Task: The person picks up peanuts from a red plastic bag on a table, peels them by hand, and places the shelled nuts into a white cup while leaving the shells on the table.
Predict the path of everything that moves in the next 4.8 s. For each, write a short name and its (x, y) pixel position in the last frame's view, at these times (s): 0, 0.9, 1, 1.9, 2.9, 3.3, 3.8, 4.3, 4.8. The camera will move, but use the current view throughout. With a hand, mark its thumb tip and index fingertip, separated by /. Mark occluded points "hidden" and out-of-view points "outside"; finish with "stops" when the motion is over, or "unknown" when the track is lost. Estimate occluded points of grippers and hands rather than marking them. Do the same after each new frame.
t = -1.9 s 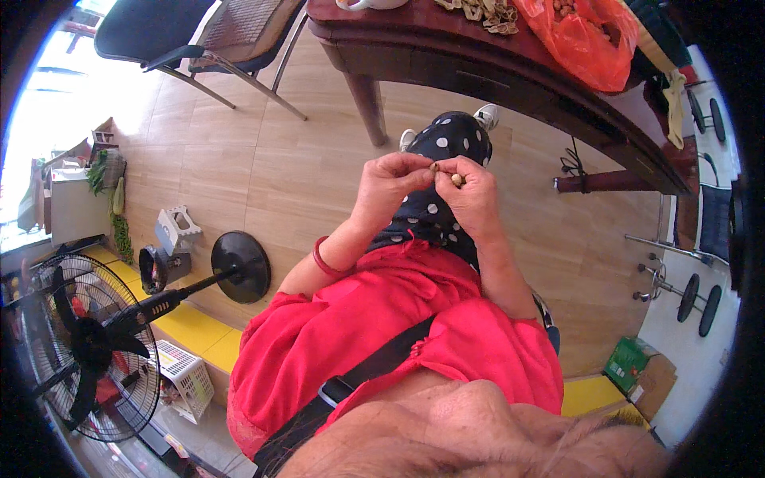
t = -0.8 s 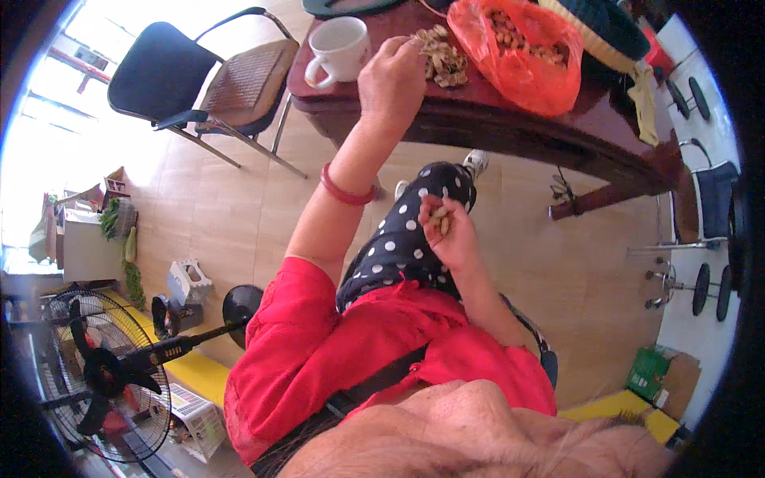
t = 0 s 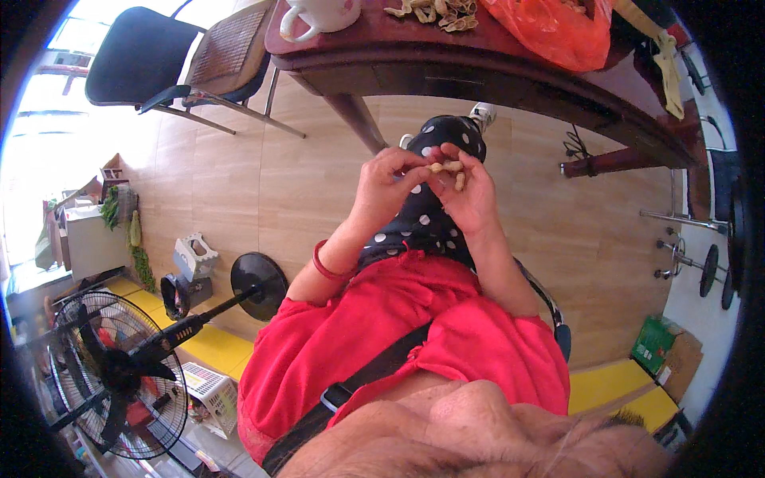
small handful of peanuts: (457, 173) (457, 188) (456, 188) hidden hidden hidden (464, 139) (443, 170) hidden
peanut in shell: (435, 167) (435, 178) (432, 176) (429, 173) (444, 129) outside hidden hidden hidden
peanut in shell: hidden hidden hidden hidden hidden hidden hidden (439, 159) (415, 163)
left hand: (426, 171)/(425, 169) (423, 180)/(429, 175) (423, 181)/(429, 172) (413, 170)/(426, 166) (393, 164)/(407, 154) (319, 63)/(331, 48) (359, 19)/(354, 4) (432, 165)/(436, 150) (401, 164)/(408, 160)
right hand: (461, 153)/(443, 143) (430, 183)/(433, 184) (429, 182)/(431, 182) (431, 177)/(426, 175) (449, 133)/(445, 127) outside (478, 112)/(454, 103) (462, 128)/(425, 125) (430, 168)/(423, 161)

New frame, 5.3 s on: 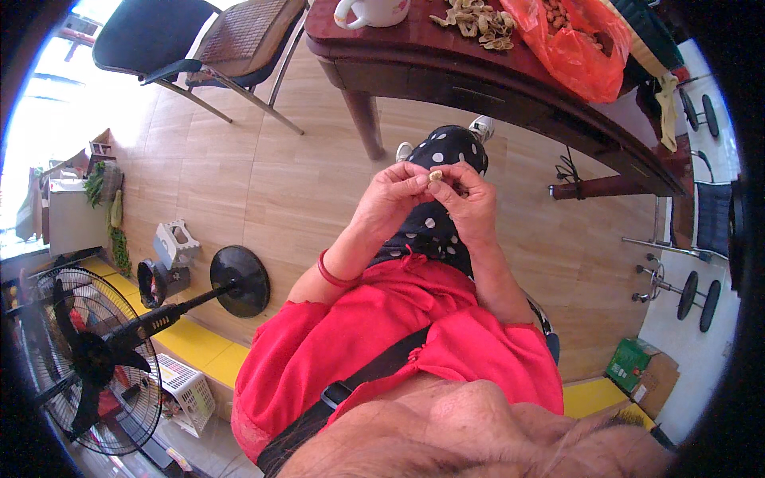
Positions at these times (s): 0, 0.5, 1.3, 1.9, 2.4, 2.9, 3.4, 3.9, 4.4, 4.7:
peanut in shell: (435, 176) (439, 188) (432, 200) (432, 196) (438, 187) (464, 158) (470, 11) hidden hidden hidden
peanut in shell: hidden hidden hidden hidden hidden hidden (489, 152) (503, 144) (475, 154) (462, 147)
left hand: (421, 174)/(424, 175) (425, 182)/(428, 181) (429, 205)/(429, 197) (426, 194)/(436, 187) (430, 182)/(440, 180) (458, 154)/(459, 153) (465, 19)/(468, 11) (501, 149)/(503, 138) (473, 157)/(474, 148) (455, 150)/(457, 145)
right hand: (432, 183)/(434, 175) (436, 191)/(441, 191) (433, 209)/(439, 205) (438, 200)/(440, 195) (444, 189)/(442, 185) (462, 164)/(459, 161) (496, 152)/(490, 147) (507, 149)/(498, 145) (475, 161)/(470, 154) (461, 152)/(452, 147)

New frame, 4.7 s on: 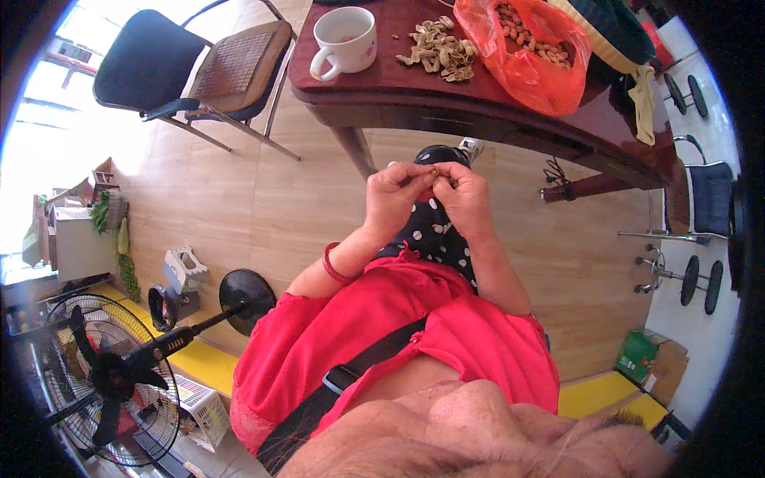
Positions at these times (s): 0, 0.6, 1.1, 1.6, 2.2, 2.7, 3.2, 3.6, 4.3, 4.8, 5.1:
small handful of peanuts: hidden hidden hidden hidden hidden hidden hidden hidden (450, 154) (449, 165) (443, 180)
peanut in shell: (435, 173) (417, 173) (410, 167) (412, 160) (417, 160) (421, 169) (421, 166) (425, 167) hidden hidden hidden
peanut in shell: hidden hidden hidden hidden hidden hidden hidden hidden hidden (442, 154) (433, 167)
left hand: (429, 177)/(430, 172) (412, 176)/(413, 171) (406, 173)/(406, 171) (401, 161)/(409, 160) (406, 160)/(422, 153) (412, 166)/(421, 156) (413, 169)/(423, 163) (414, 166)/(423, 156) (341, 17)/(342, 1) (429, 175)/(431, 166) (427, 173)/(430, 162)
right hand: (435, 178)/(426, 174) (421, 175)/(417, 168) (413, 169)/(408, 165) (419, 163)/(412, 160) (429, 175)/(420, 157) (428, 176)/(423, 163) (425, 174)/(425, 159) (419, 168)/(421, 156) (456, 120)/(433, 120) (478, 135)/(442, 126) (464, 143)/(428, 137)

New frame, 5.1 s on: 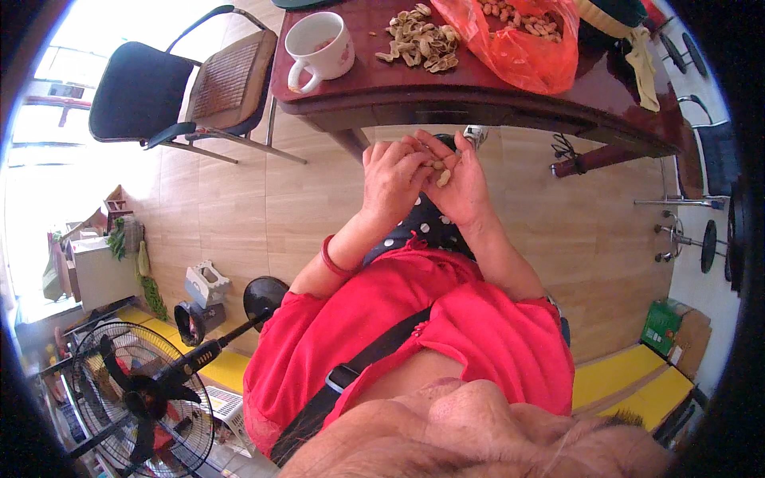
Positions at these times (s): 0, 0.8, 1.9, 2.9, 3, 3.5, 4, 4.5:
peanut in shell: (430, 164) (429, 172) (426, 176) (427, 32) (426, 29) hidden hidden hidden
peanut in shell: hidden hidden hidden hidden hidden (447, 157) (421, 164) (415, 173)
left hand: (425, 170)/(427, 159) (429, 183)/(428, 176) (414, 175)/(420, 169) (394, 161)/(405, 159) (395, 162)/(405, 160) (425, 181)/(419, 171) (416, 171)/(414, 168) (407, 169)/(415, 166)
right hand: (459, 135)/(421, 134) (430, 175)/(431, 174) (427, 180)/(421, 176) (429, 42)/(433, 38) (428, 33)/(432, 30) (473, 112)/(430, 113) (426, 157)/(422, 156) (417, 178)/(421, 169)

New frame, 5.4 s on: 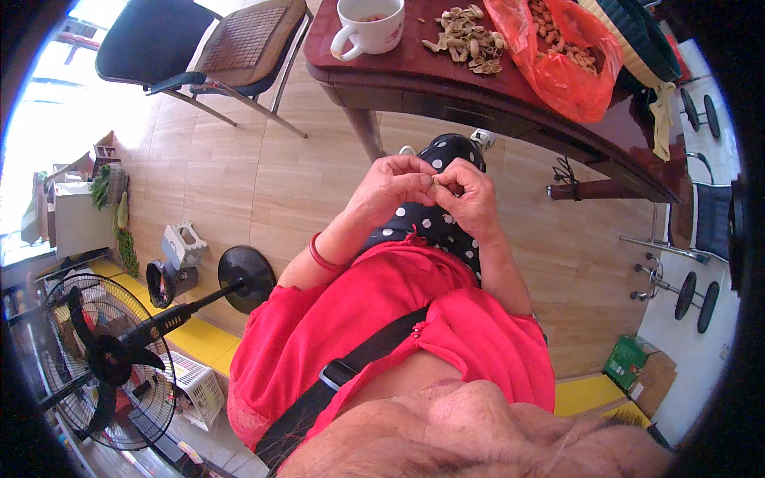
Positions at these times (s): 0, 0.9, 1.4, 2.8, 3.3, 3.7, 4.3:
red plastic bag of peanuts: (556, 50) (556, 50) (556, 50) (556, 50) (550, 38) (547, 48) (550, 20)
peanut in shell: (434, 180) (435, 172) (441, 167) (473, 23) hidden hidden hidden
left hand: (426, 177)/(432, 173) (427, 169)/(438, 163) (426, 162)/(438, 161) (406, 118)/(420, 114) outside (445, 137)/(462, 123) (440, 183)/(450, 173)
right hand: (433, 187)/(439, 185) (441, 174)/(440, 170) (444, 173)/(444, 165) (465, 38)/(480, 20) (570, 50)/(578, 33) (553, 141)/(564, 112) (603, 42)/(598, 28)

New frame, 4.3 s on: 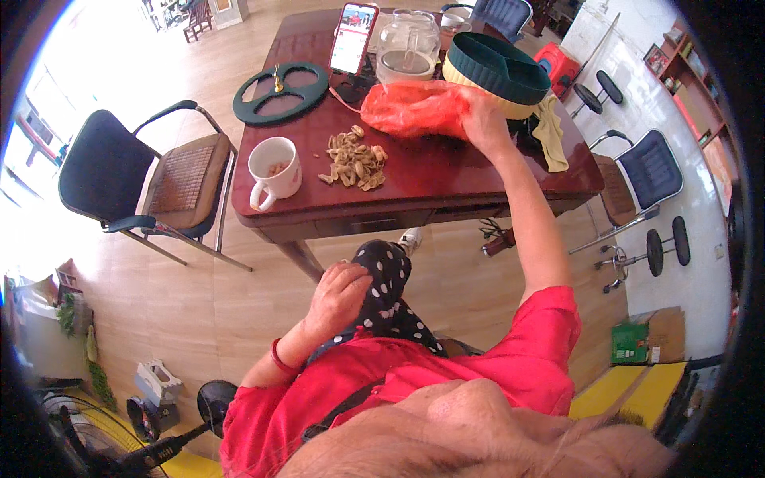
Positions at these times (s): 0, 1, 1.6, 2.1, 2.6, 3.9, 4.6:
red plastic bag of peanuts: (418, 110) (419, 137) stops
large handful of peanuts: hidden hidden hidden (454, 136) (450, 130) (423, 181) (358, 282)
left hand: (363, 290)/(368, 280) (369, 311)/(374, 303) (366, 313)/(368, 307) (365, 316)/(366, 310) (365, 318)/(368, 313) (362, 320)/(365, 314) (348, 310)/(341, 305)
right hand: (465, 107)/(458, 97) (435, 144)/(436, 132) (436, 142)/(431, 132) (446, 118)/(442, 118) (453, 114)/(448, 117) (431, 162)/(418, 160) (374, 260)/(358, 265)

